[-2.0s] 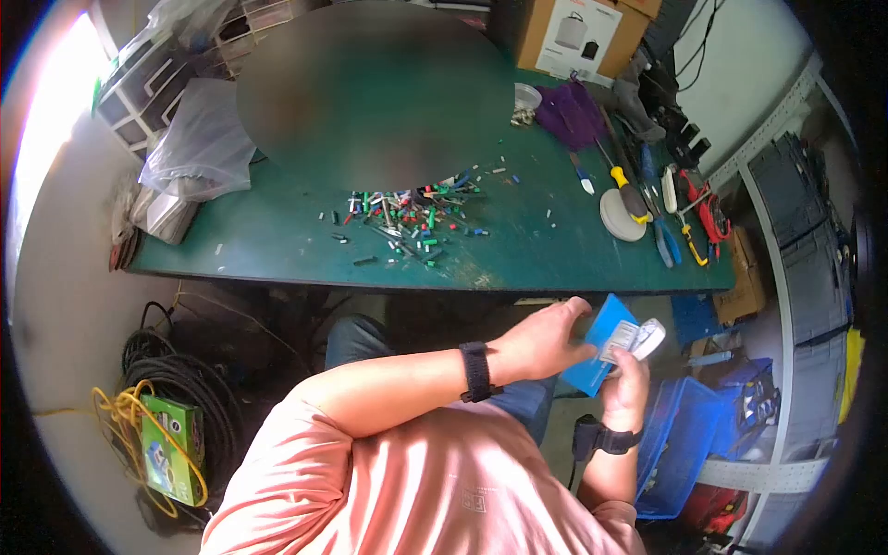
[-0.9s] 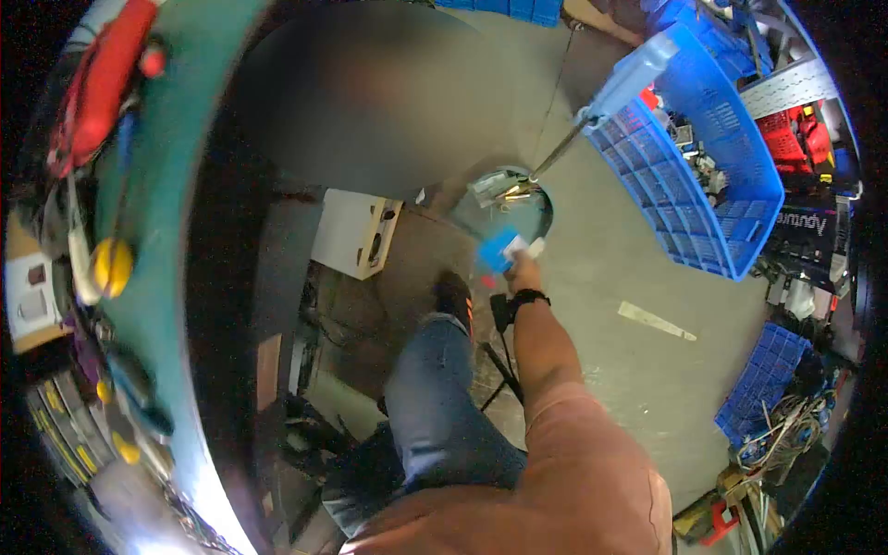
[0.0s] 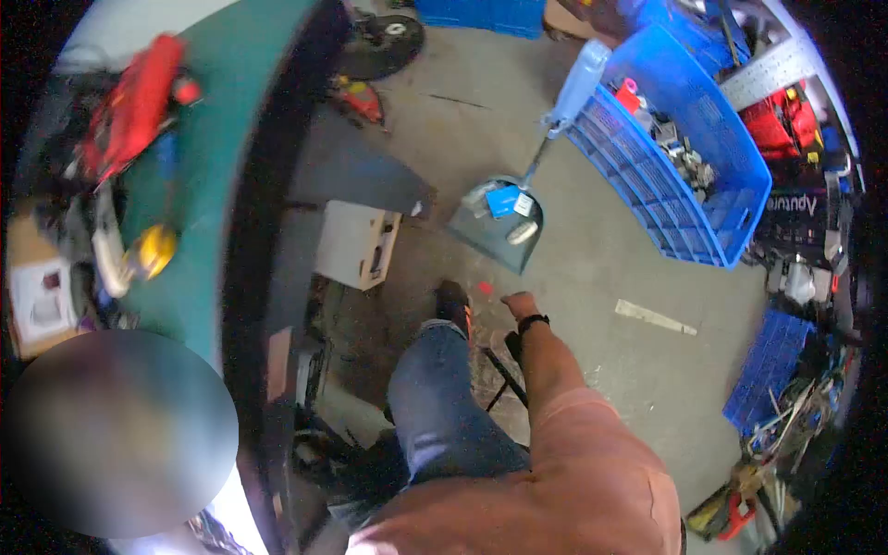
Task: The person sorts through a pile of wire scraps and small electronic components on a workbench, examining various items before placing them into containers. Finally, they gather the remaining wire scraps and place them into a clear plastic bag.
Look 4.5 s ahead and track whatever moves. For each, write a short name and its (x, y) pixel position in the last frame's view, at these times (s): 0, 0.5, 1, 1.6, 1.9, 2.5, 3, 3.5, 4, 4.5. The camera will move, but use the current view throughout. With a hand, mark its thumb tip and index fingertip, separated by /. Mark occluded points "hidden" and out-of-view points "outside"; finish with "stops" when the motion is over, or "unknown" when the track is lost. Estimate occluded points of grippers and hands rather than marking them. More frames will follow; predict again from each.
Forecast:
flat black rectangular mechanical part: hidden hidden (203, 523) (203, 523) (203, 523) (203, 523) (206, 525) (186, 521) (188, 504) (196, 519)
left hand: (343, 534)/(342, 534) outside outside outside outside outside outside outside outside outside
right hand: (505, 302)/(508, 297) (493, 271)/(494, 267) outside outside outside (228, 548)/(222, 545) (219, 546)/(211, 545) (182, 543)/(177, 534) (178, 525)/(182, 517) (183, 541)/(182, 528)

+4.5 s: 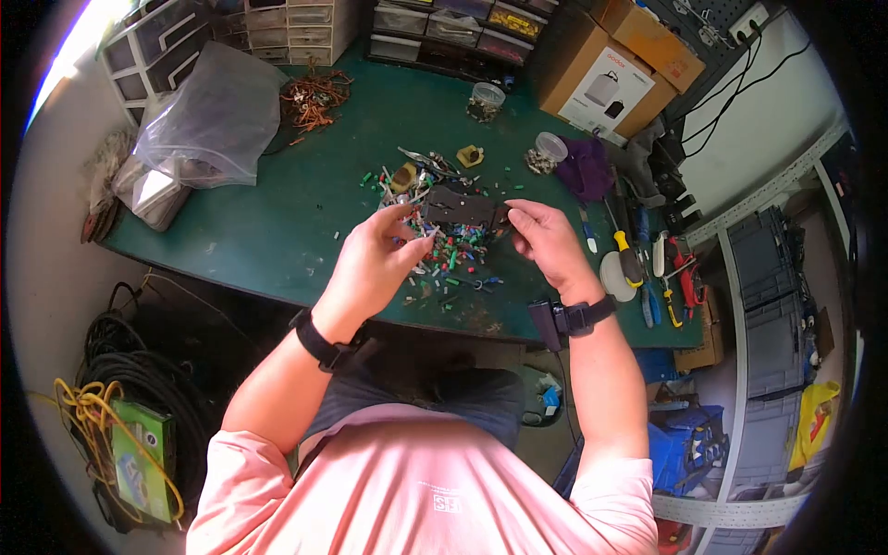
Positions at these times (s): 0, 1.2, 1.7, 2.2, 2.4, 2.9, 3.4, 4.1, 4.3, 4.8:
flat black rectangular mechanical part: (462, 210) (443, 202) (434, 191) (457, 186) (459, 192) (467, 206) (647, 291) (648, 411) (632, 415) (606, 504)
left hand: (422, 243)/(408, 207) (418, 195)/(413, 186) (402, 181)/(404, 184) (411, 188)/(420, 188) (418, 188)/(431, 184) (434, 211)/(442, 192) (390, 234)/(393, 225) (423, 252)/(420, 236) (444, 259)/(431, 240) (384, 258)/(383, 249)
right hand: (508, 211)/(499, 208) (481, 203)/(477, 225) (472, 212)/(474, 182) (502, 192)/(484, 213) (505, 199)/(487, 221) (518, 205)/(499, 223) (683, 321)/(664, 319) (658, 428)/(648, 419) (635, 436)/(625, 436) (599, 508)/(596, 505)

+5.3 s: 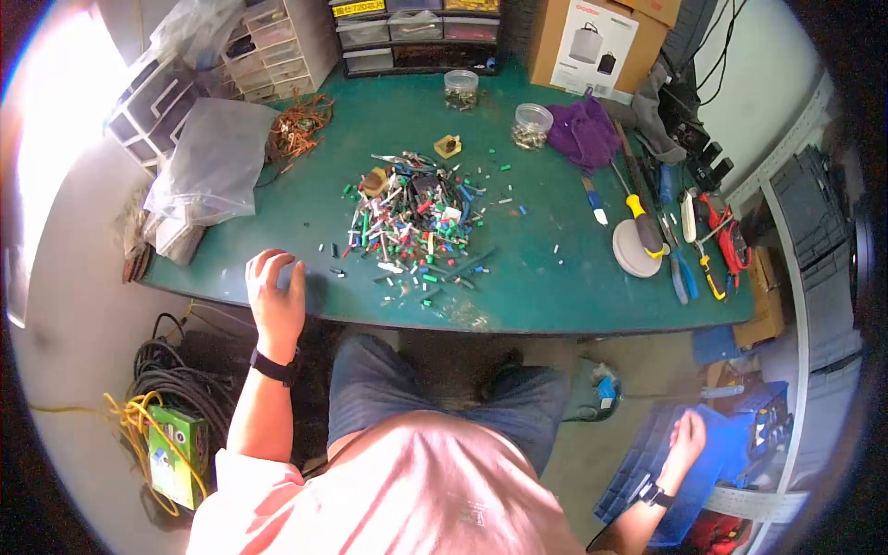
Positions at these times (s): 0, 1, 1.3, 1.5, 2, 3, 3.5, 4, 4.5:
black button controller with coiled cable: (423, 183) (407, 184) (411, 183) (420, 182) (413, 182) (390, 201) (379, 210) (411, 197) (416, 200)
left hand: (296, 264)/(289, 258) (296, 261)/(287, 250) (299, 261)/(290, 251) (298, 260)/(290, 252) (299, 261)/(288, 252) (358, 205)/(378, 206) (357, 221)/(369, 203) (367, 241)/(377, 212) (385, 254)/(396, 233)
right hand: (683, 418)/(684, 412) (417, 182)/(431, 174) (421, 186)/(433, 177) (425, 179)/(436, 169) (436, 188)/(421, 155) (435, 215)/(411, 160) (399, 228)/(396, 199) (434, 201)/(424, 199) (451, 204)/(433, 209)

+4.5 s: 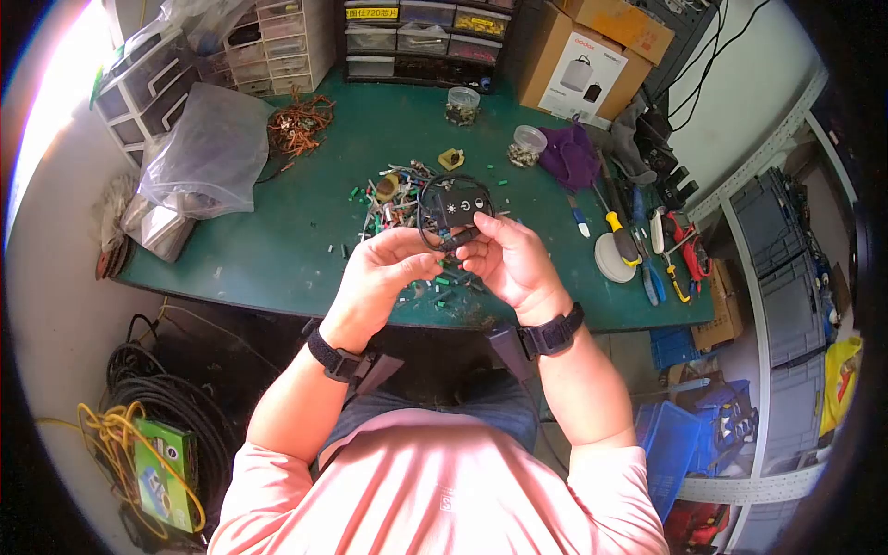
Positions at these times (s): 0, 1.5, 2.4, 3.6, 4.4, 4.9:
black button controller with coiled cable: (457, 208) (434, 246) (591, 260) (621, 481) hidden hidden
left hand: (426, 255)/(431, 237) (423, 268)/(426, 248) (381, 263)/(384, 254) (395, 249)/(382, 235) (308, 263)/(300, 254) (309, 264)/(299, 252)
right hand: (483, 214)/(465, 217) (453, 240)/(446, 223) (620, 260)/(606, 261) (621, 485)/(617, 482) (636, 315)/(641, 297) (381, 195)/(390, 179)

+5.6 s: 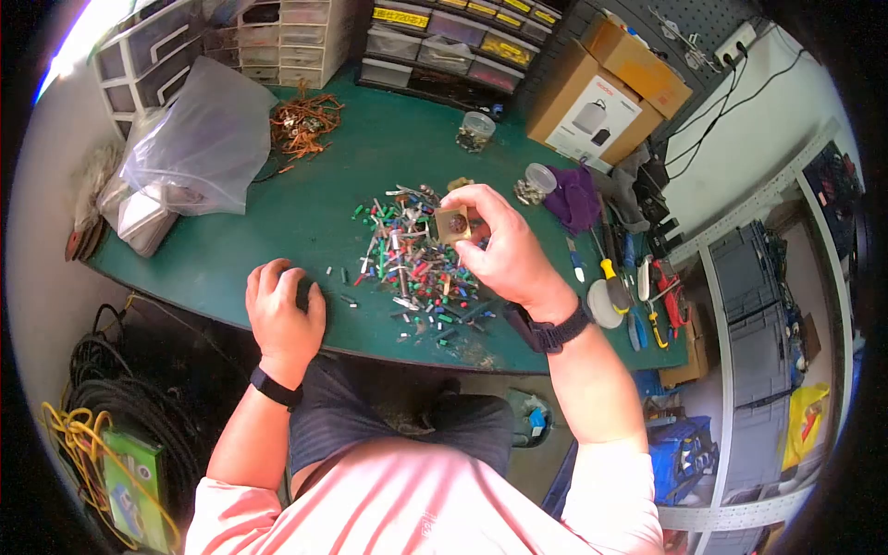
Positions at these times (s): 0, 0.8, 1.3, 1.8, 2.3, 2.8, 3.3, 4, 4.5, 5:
amber resin cube with dark insert: (454, 223) (510, 224) (466, 178) (478, 172) (514, 260) (503, 306) (500, 327) stops
amber resin cube with dark insert: (459, 185) (459, 185) (456, 189) (461, 182) (491, 269) (460, 300) (427, 301) (431, 319) (438, 330) (452, 331)
left hand: (310, 289)/(300, 276) (310, 289)/(300, 277) (309, 288)/(300, 274) (307, 288)/(299, 274) (424, 314)/(418, 277) (472, 327)/(466, 293) (413, 309)/(458, 292) (408, 317)/(460, 323) (418, 325)/(461, 335) (438, 328)/(474, 330)
right hand: (461, 237)/(450, 206) (506, 238)/(512, 210) (459, 185)/(467, 169) (462, 180)/(471, 166) (531, 262)/(500, 253) (507, 326)/(500, 296) (485, 351)/(501, 315) (487, 360)/(500, 322) (487, 358)/(500, 321) (494, 350)/(507, 315)

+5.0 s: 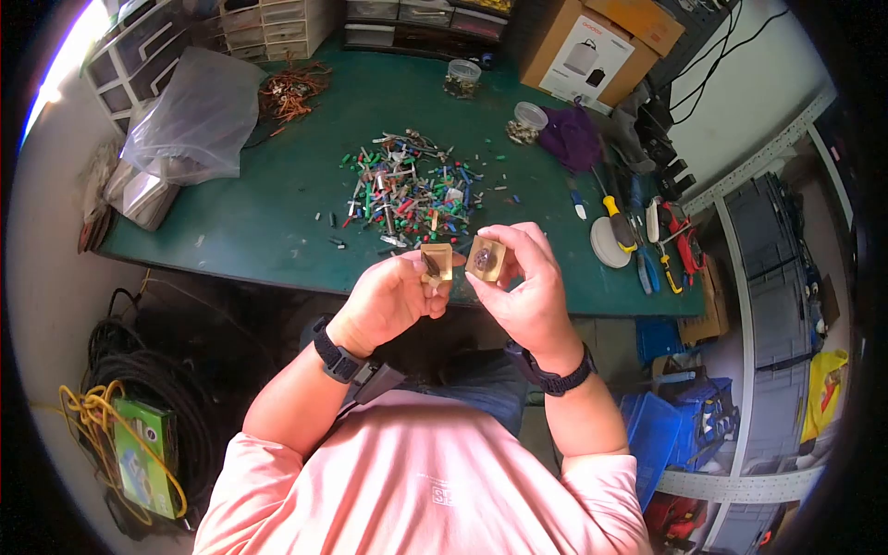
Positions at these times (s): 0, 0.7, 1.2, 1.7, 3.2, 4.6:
amber resin cube with dark insert: (436, 262) (443, 255) (447, 259) (448, 268) (442, 269) (450, 276)
left hand: (415, 254)/(456, 258) (450, 272)/(458, 247) (434, 263)/(463, 251) (455, 288)/(454, 247) (451, 283)/(454, 251) (457, 296)/(460, 259)

